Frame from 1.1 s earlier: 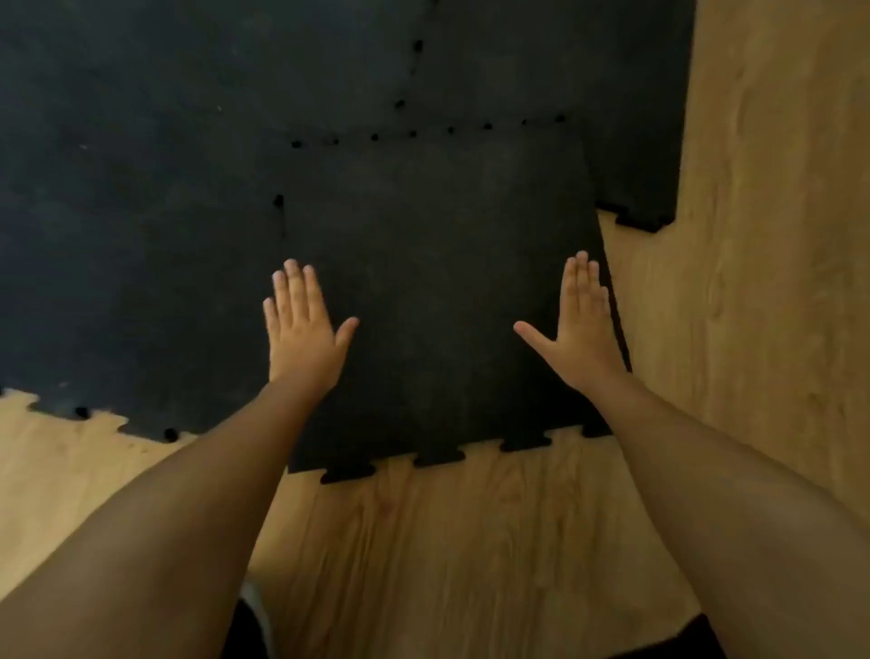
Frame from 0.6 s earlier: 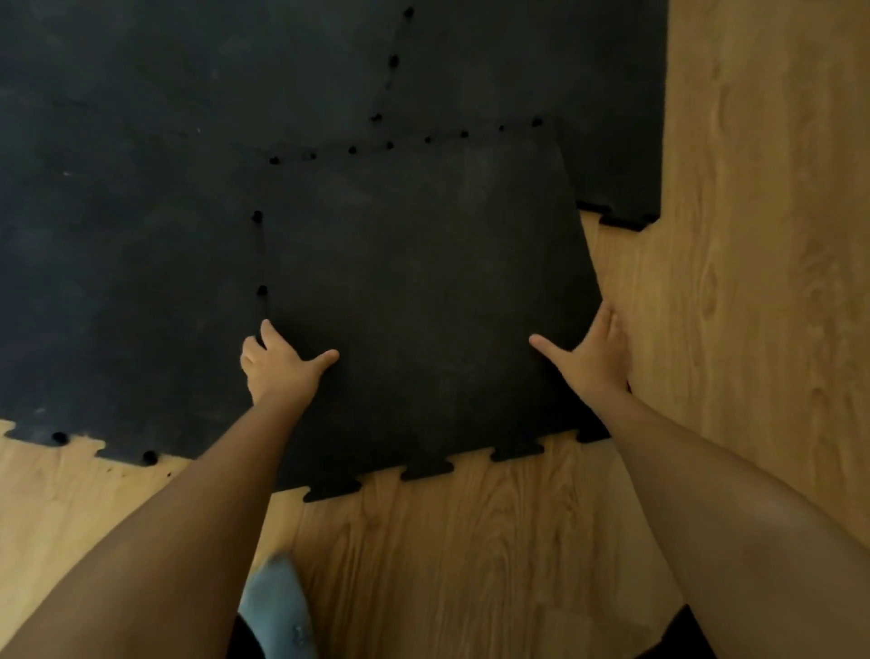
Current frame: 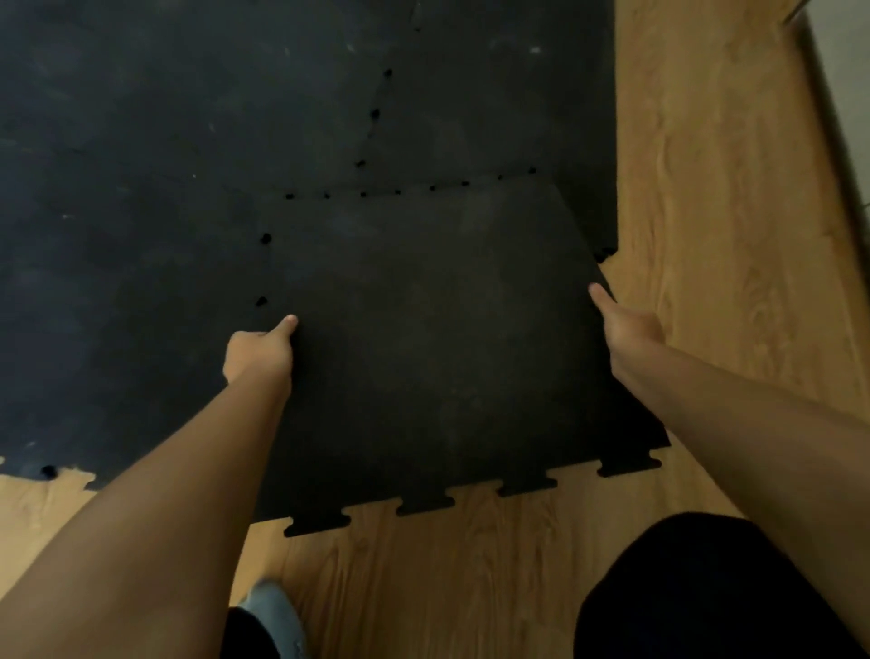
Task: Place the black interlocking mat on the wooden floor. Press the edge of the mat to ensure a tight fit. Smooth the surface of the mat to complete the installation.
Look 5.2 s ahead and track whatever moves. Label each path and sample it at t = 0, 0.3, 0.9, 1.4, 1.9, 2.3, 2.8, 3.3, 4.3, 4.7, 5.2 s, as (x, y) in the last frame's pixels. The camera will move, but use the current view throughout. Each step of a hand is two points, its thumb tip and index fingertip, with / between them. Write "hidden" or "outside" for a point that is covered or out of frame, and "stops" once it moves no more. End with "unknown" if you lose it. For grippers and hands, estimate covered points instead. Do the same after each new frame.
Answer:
black interlocking mat tile: (442, 333) (479, 373) (469, 380) (462, 369) (462, 369) (462, 356) (464, 364) (453, 368) (460, 358) stops
left hand: (291, 316)/(282, 347) (342, 332)/(320, 350) (324, 368)/(300, 346) (310, 448)/(256, 419) (306, 467)/(250, 448) (306, 443)/(253, 418) (313, 451)/(264, 425) (276, 453)/(230, 427) (290, 408)/(251, 387) (292, 409)/(256, 387) (337, 331)/(290, 301)
right hand: (597, 286)/(610, 320) (624, 387)/(656, 422) (596, 414)/(656, 420) (445, 362)/(469, 302) (287, 427)/(294, 355) (268, 405)/(286, 344) (278, 393)/(283, 381) (275, 389)/(288, 367) (251, 369)/(238, 331) (251, 367)/(239, 331) (286, 290)/(282, 252)

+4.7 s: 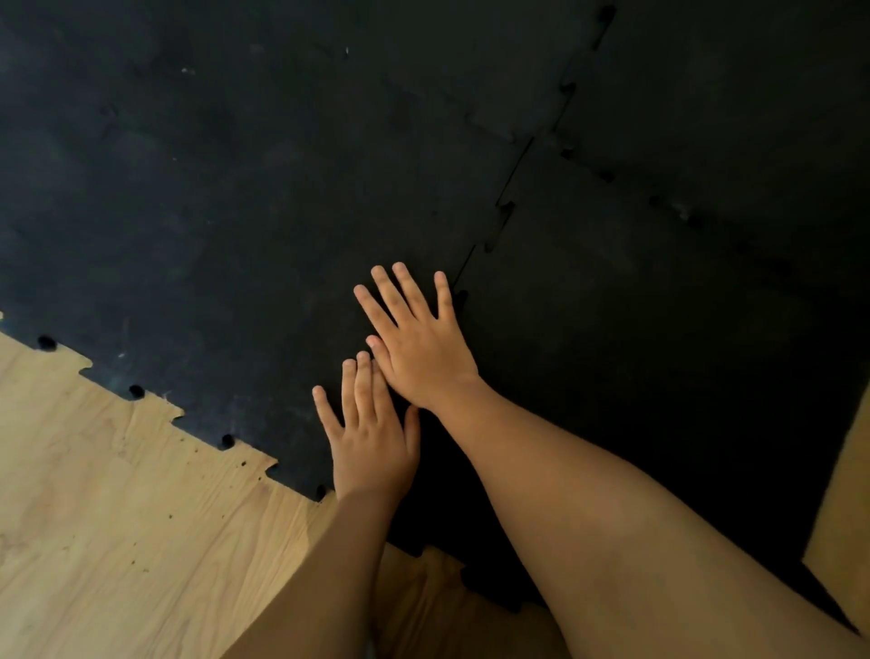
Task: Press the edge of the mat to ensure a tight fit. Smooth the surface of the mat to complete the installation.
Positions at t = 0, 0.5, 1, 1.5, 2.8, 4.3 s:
left hand: (409, 400)/(370, 360) (486, 323)/(441, 269) (502, 265)/(479, 215) (552, 202)/(528, 145) (618, 215)/(599, 162) (761, 294)/(762, 248)
right hand: (372, 336)/(366, 285) (431, 246)/(437, 193) (485, 204)/(517, 154) (526, 107)/(543, 76) (624, 150)/(661, 104) (805, 285)/outside

